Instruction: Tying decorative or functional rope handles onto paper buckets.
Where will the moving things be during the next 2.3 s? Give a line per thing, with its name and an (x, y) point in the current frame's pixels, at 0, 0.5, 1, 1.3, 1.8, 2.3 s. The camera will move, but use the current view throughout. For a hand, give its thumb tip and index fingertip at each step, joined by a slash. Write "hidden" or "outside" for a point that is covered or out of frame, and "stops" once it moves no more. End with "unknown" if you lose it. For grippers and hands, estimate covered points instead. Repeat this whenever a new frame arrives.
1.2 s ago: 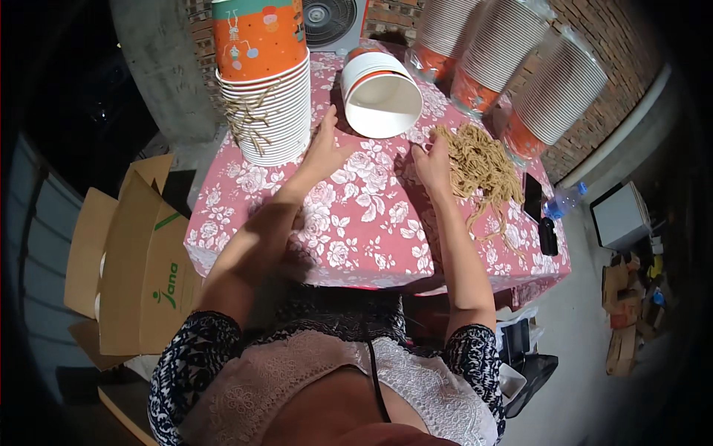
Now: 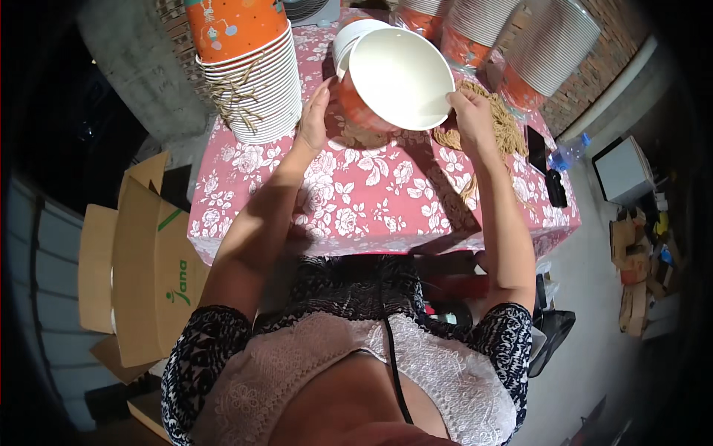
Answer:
orange paper bucket with white interior: (392, 84) (400, 135) (402, 150) (400, 153) (388, 152) (392, 151)
left hand: (323, 87)/(337, 77) (317, 82)/(332, 80) (408, 147)/(412, 126) (400, 149)/(397, 138) (393, 182)/(398, 169) (388, 185)/(384, 177)
right hand: (449, 96)/(441, 103) (453, 111)/(458, 126) (448, 115)/(451, 133) (445, 113)/(448, 131) (441, 131)/(442, 146) (435, 131)/(438, 150)

